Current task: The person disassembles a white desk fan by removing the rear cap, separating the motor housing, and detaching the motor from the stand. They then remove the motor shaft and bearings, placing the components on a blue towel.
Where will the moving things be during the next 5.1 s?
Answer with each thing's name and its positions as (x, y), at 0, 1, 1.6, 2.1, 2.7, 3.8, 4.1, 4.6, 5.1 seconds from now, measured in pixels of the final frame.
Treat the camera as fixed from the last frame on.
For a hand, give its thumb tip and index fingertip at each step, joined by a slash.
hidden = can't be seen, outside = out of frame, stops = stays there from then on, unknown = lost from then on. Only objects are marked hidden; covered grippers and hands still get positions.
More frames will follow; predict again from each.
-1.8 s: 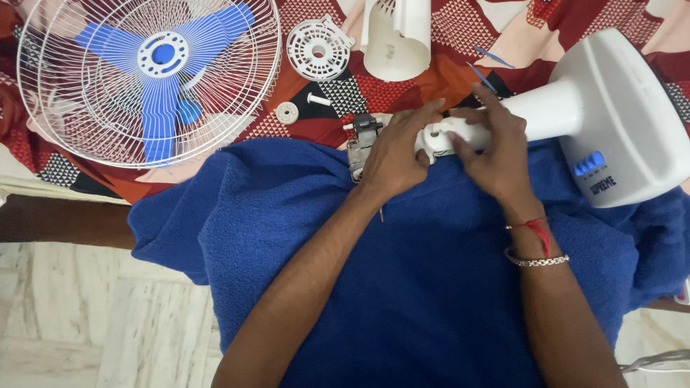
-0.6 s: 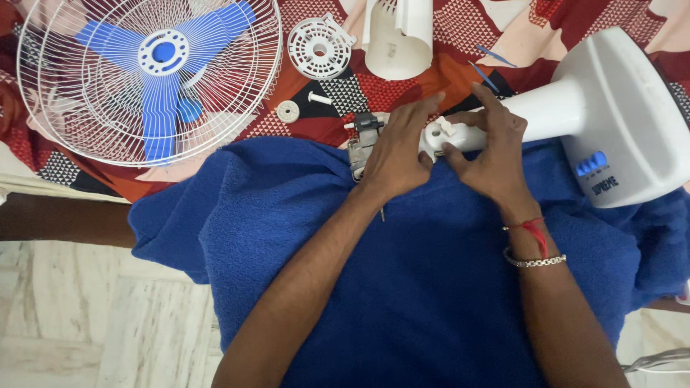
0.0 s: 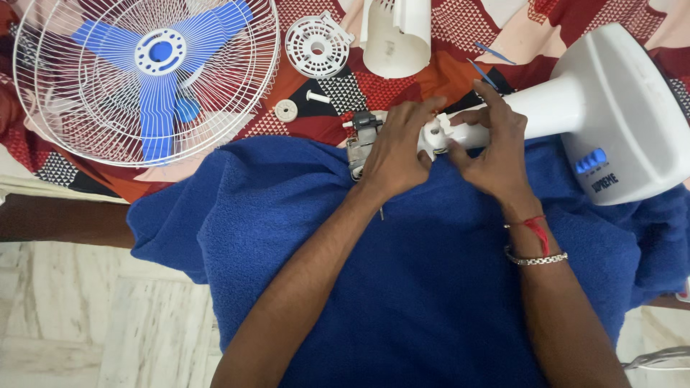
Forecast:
metal fan motor: (364, 143) (363, 143) (363, 143) (364, 143) (371, 155) (371, 155) (371, 155) (376, 152) (360, 137)
small white plastic pivot pin: (444, 123) (444, 122) (444, 120) (454, 113) (456, 129) (363, 96) (343, 88) stops
left hand: (422, 156)/(439, 97) (422, 158)/(442, 99) (420, 156)/(440, 99) (429, 152)/(432, 89) (460, 137)/(462, 112) (350, 73)/(347, 65) (409, 125)/(417, 100) (390, 187)/(404, 123) (388, 151)/(394, 137)
right hand: (450, 145)/(475, 84) (455, 128)/(480, 84) (458, 125)/(483, 83) (451, 125)/(477, 86) (465, 120)/(461, 127) (503, 112)/(500, 106) (480, 126)/(500, 115) (500, 137)/(492, 102) (506, 136)/(497, 104)

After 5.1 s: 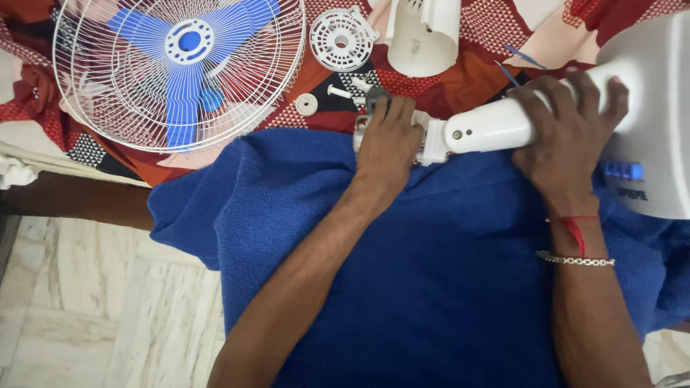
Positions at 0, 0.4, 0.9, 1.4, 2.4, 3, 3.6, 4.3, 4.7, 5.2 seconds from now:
white fan stand with base: (609, 99) (603, 122) (612, 105) (580, 97) stops
small blue screwdriver: (524, 56) (524, 56) (524, 56) (524, 56) (518, 23) (508, 90) (480, 68) stops
small blue screwdriver: (509, 75) (509, 75) (509, 75) (509, 75) (509, 75) (509, 75) (501, 76) (492, 77) (483, 122) (472, 131)
left hand: (404, 148)/(411, 134) (398, 143)/(403, 130) (441, 170)/(446, 113) (442, 175)/(449, 131) (445, 168)/(442, 121) (444, 168)/(443, 121) (449, 169)/(448, 122) (442, 175)/(447, 127) stops
right hand: (528, 139)/(520, 105) (521, 148)/(504, 113) (524, 136)/(505, 110) (519, 93)/(527, 85) (516, 37)/(523, 27) (513, 87)/(529, 59) (510, 59)/(517, 44) (499, 89)/(498, 79) (483, 127)/(485, 110) (465, 138)/(480, 108)

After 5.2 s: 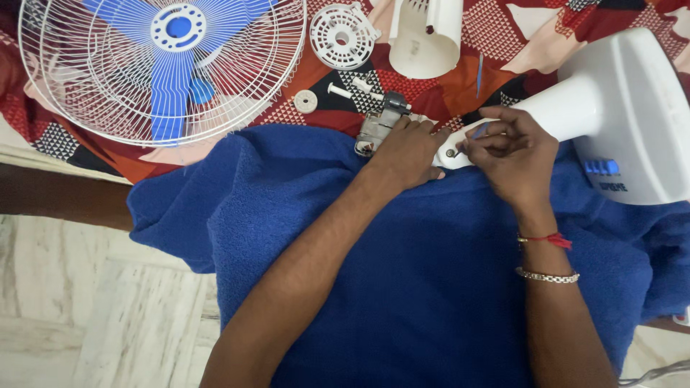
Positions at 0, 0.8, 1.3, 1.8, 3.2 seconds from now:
small blue screwdriver: (474, 135) (465, 137) (466, 137) (463, 138) (457, 145)
right hand: (468, 141)/(483, 113) (462, 143)/(469, 125) (461, 141)/(470, 123) (458, 140)/(466, 125) (460, 141)/(455, 142)

